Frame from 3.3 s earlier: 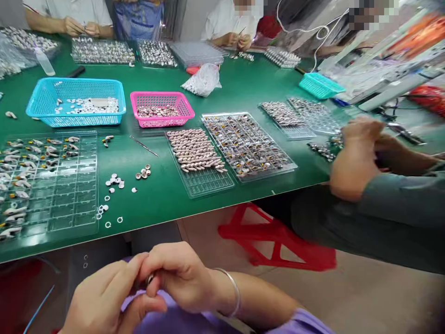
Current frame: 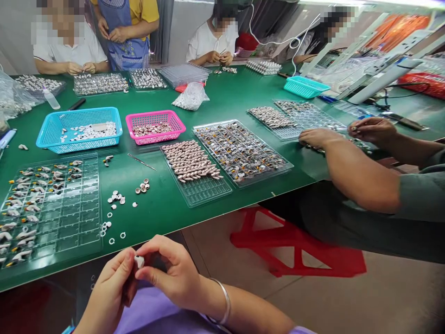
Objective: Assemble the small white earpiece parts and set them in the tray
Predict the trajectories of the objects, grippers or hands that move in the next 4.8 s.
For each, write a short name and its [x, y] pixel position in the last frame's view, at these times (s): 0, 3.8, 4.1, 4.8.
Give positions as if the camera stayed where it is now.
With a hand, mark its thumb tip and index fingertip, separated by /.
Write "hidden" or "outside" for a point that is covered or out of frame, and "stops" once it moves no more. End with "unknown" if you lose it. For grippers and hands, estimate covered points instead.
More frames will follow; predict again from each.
white earpiece with rose-gold cap: [139, 262] [8, 172] [29, 189] [21, 209]
right hand: [135, 279]/[135, 260] [14, 179]/[13, 178] [5, 208]/[4, 206] outside/[20, 215]

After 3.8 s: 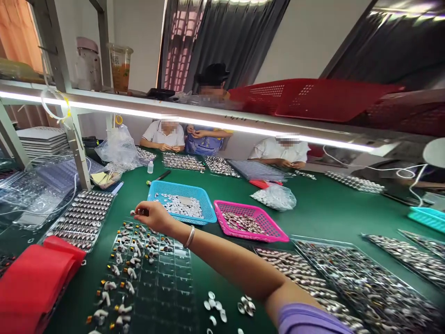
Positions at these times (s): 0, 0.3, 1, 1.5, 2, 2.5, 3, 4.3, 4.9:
white earpiece with rose-gold cap: [133, 212] [167, 248] [196, 286] [205, 290] [213, 298] [222, 307] [225, 306] [270, 331] [264, 277]
white earpiece body: hidden hidden [165, 288] [163, 292] [170, 299] [173, 306] [176, 309] [221, 327] hidden
right hand: [134, 220]/[134, 219] [142, 258]/[142, 255] [169, 311]/[171, 284] [176, 313]/[175, 294] [184, 308]/[181, 306] [184, 320]/[184, 311] [189, 321]/[185, 312] [226, 332]/[218, 323] [243, 274]/[244, 286]

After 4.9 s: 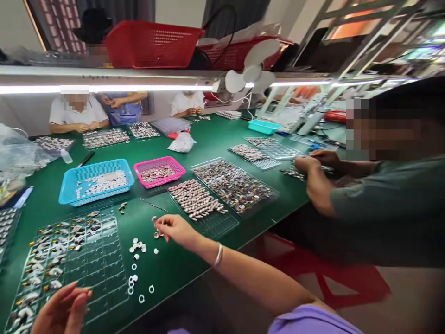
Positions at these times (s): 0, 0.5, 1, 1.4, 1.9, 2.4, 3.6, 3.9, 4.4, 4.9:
white earpiece with rose-gold cap: [154, 220] [176, 220] stops
white earpiece body: hidden hidden [133, 278] [132, 273] [129, 274] [124, 276] [123, 281] [124, 284] [126, 284] [127, 288]
rose-gold earpiece cap: hidden [147, 248] [136, 275] [136, 268] [132, 269] [127, 275] [125, 280] [126, 284] [127, 284] [129, 288]
right hand: [150, 224]/[154, 230] [143, 264]/[145, 250] [130, 290]/[134, 277] [129, 278]/[135, 271] [130, 274]/[133, 271] [126, 278]/[124, 276] [127, 281]/[125, 285] [126, 285]/[124, 289] [126, 284]/[124, 290] [129, 288]/[127, 298]

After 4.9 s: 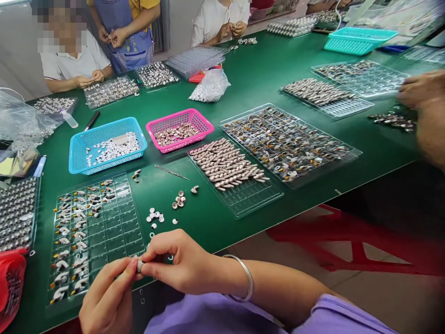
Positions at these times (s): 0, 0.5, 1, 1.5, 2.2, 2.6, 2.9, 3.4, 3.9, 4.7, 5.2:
white earpiece body: [139, 266] [137, 268] [139, 266] [154, 270] [161, 272] [165, 277] [166, 279] [167, 282] [164, 284] [166, 288] [165, 287]
rose-gold earpiece cap: [141, 266] [139, 268] [142, 265] [156, 268] [164, 270] [168, 275] [169, 276] [169, 278] [167, 281] [169, 285] [168, 285]
left hand: [127, 274]/[137, 266] [128, 274]/[132, 264] [143, 276]/[144, 261] [152, 276]/[164, 266] [147, 275]/[160, 267] [148, 281]/[161, 273] [150, 283]/[162, 274] [152, 288]/[161, 276] [146, 288]/[160, 279] [147, 291]/[163, 282] [147, 292]/[161, 282]
right hand: [140, 271]/[139, 276] [140, 274]/[137, 273] [149, 274]/[138, 266] [158, 275]/[140, 261] [165, 280]/[155, 267] [169, 285]/[164, 270] [170, 287]/[164, 271] [173, 278]/[166, 272] [170, 288]/[162, 275] [170, 293]/[165, 281] [171, 294]/[165, 280]

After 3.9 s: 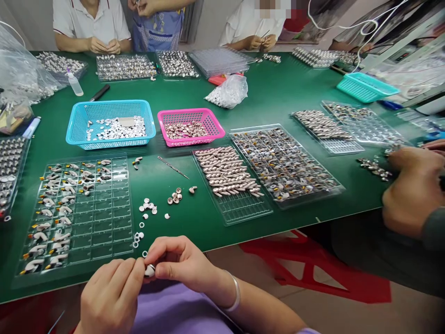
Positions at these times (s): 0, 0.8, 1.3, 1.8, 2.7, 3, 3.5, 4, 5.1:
white earpiece body: [149, 271] [150, 275] [149, 275] [148, 274] [147, 275] [147, 275] [148, 273] [148, 278] [151, 285]
rose-gold earpiece cap: [152, 269] [154, 273] [153, 273] [152, 272] [150, 274] [150, 275] [150, 274] [151, 278] [153, 285]
left hand: [129, 272]/[144, 265] [130, 276]/[148, 269] [129, 276]/[145, 269] [126, 275]/[146, 269] [129, 275]/[147, 268] [134, 274]/[148, 268] [131, 279]/[148, 272] [133, 281]/[151, 281] [134, 287]/[152, 283]
right hand: [157, 277]/[149, 262] [157, 281]/[150, 268] [157, 283]/[150, 267] [155, 281]/[150, 267] [151, 286]/[150, 271] [151, 287]/[151, 272] [153, 284]/[150, 269] [155, 291]/[152, 274] [155, 298]/[153, 282]

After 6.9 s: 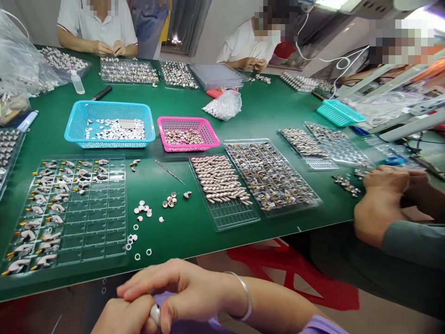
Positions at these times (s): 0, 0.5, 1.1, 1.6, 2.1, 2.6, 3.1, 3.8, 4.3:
white earpiece body: [155, 315] [151, 292] [148, 283] [147, 269] [145, 274] [143, 280] [148, 281] [155, 270] [154, 272]
rose-gold earpiece cap: [158, 313] [154, 291] [150, 284] [149, 269] [149, 273] hidden hidden [158, 268] [156, 271]
right hand: outside/[124, 300] [153, 308]/[124, 280] [147, 298]/[133, 283] [143, 273]/[135, 265] [146, 277]/[142, 274] [154, 281]/[154, 290] [158, 293]/[165, 298] [153, 274]/[150, 289] [149, 281]/[148, 298]

